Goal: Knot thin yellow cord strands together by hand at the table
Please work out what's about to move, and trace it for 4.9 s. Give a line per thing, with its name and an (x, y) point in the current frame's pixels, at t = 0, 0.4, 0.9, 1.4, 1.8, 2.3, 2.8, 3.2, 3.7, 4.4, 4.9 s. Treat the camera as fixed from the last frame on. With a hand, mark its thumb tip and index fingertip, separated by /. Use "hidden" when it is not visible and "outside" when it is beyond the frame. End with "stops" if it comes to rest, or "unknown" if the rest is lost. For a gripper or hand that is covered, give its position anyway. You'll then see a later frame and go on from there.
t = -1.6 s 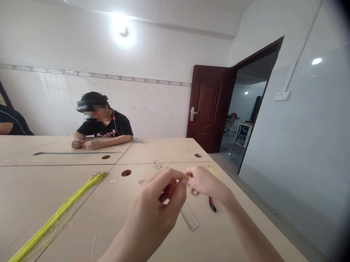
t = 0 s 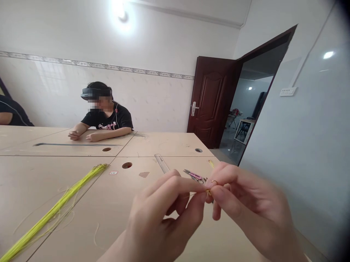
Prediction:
thin yellow cord with metal hook: (209, 192) (207, 193) (206, 198) (207, 201) (214, 214) (204, 192) (210, 197) (211, 198) (206, 198) (211, 206) (212, 207)
left hand: (192, 190)/(204, 197) (198, 187)/(200, 202) (194, 197)/(197, 213) (198, 204)/(194, 217) (210, 217)/(199, 225) (185, 195)/(197, 209) (192, 197)/(206, 210) (192, 198)/(203, 207) (205, 190)/(198, 210) (212, 209)/(203, 215) (210, 207)/(201, 215)
right hand: (213, 187)/(208, 199) (212, 190)/(211, 196) (209, 201)/(207, 197) (210, 206)/(211, 209) (215, 209)/(215, 217) (280, 217)/(208, 182) (220, 193)/(228, 215) (223, 196)/(230, 217) (215, 199)/(211, 196) (218, 208)/(218, 210) (217, 207)/(215, 210)

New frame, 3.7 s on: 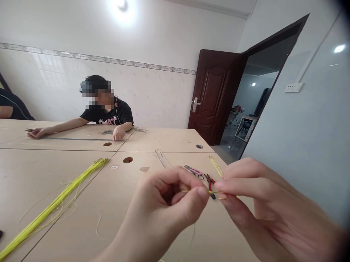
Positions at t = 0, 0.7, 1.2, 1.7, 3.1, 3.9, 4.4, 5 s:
thin yellow cord with metal hook: (211, 193) (215, 201) (217, 203) (218, 205) (217, 206) (216, 206) (211, 198) (215, 203)
left hand: (209, 185)/(201, 205) (216, 204)/(207, 211) (215, 202)/(206, 211) (211, 199)/(209, 213) (213, 208)/(205, 215) (210, 203)/(205, 217) (207, 190)/(200, 209) (211, 205)/(201, 218)
right hand: (219, 194)/(216, 192) (222, 203)/(224, 205) (221, 202)/(221, 206) (231, 189)/(228, 205) (222, 203)/(223, 210) (223, 203)/(225, 210) (222, 215)/(215, 200) (224, 219)/(212, 205)

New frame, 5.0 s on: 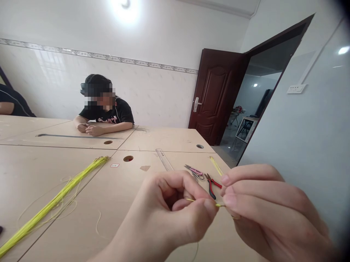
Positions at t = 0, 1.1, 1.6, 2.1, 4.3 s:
thin yellow cord with metal hook: (218, 205) (196, 173) (215, 177) (207, 174) (208, 173)
left hand: (214, 207)/(204, 221) (187, 171)/(192, 184) (204, 177)/(210, 189) (194, 175)/(200, 186) (194, 177)/(205, 183)

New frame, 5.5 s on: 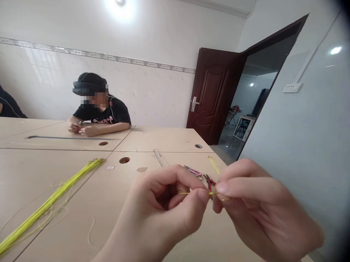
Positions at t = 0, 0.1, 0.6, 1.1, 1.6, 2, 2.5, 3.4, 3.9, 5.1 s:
thin yellow cord with metal hook: (211, 194) (211, 195) (214, 194) (213, 197) (216, 198) (217, 201) (217, 204) (218, 206) (221, 210) (221, 210)
left hand: (199, 187)/(208, 213) (204, 189)/(210, 216) (195, 195)/(208, 208) (201, 189)/(206, 209) (202, 193)/(211, 209) (207, 194)/(212, 215) (204, 196)/(207, 216) (205, 202)/(210, 224) (208, 205)/(207, 228) (219, 213)/(213, 221)
right hand: (220, 196)/(219, 197) (215, 197)/(211, 197) (222, 191)/(224, 206) (223, 195)/(224, 187) (222, 199)/(225, 204) (222, 195)/(226, 198) (225, 206)/(219, 207) (220, 209)/(218, 209) (219, 207)/(223, 210) (223, 211)/(225, 215)

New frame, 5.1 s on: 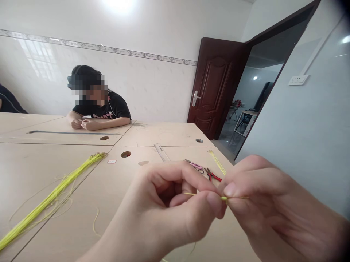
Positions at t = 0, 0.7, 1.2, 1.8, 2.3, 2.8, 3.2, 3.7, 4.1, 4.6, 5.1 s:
left hand: (222, 202)/(217, 209) (219, 211)/(217, 218) (222, 208)/(220, 216) (221, 210)/(217, 220) (222, 206)/(222, 221) (236, 198)/(224, 212) (223, 205)/(217, 218) (217, 199)/(219, 213) (219, 206)/(217, 218) (222, 210)/(214, 218) (225, 217)/(214, 220)
right hand: (225, 200)/(228, 203) (220, 201)/(229, 202) (221, 200)/(228, 201) (226, 200)/(231, 202) (226, 203)/(234, 205) (229, 195)/(232, 200) (222, 199)/(228, 200) (226, 201)/(231, 201) (221, 198)/(229, 203) (226, 205)/(229, 205) (235, 209)/(228, 194)

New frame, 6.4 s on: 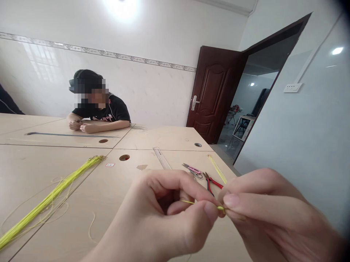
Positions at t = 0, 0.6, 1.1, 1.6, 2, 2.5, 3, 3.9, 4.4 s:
thin yellow cord with metal hook: (220, 208) (220, 209) (220, 210) (216, 204) (217, 195) (221, 200) stops
left hand: (217, 211)/(210, 218) (216, 210)/(209, 219) (210, 206)/(211, 219) (200, 201)/(204, 223) (193, 196)/(209, 210) (202, 196)/(215, 219) (198, 196)/(208, 220) (206, 199)/(221, 229) (204, 199)/(216, 225)

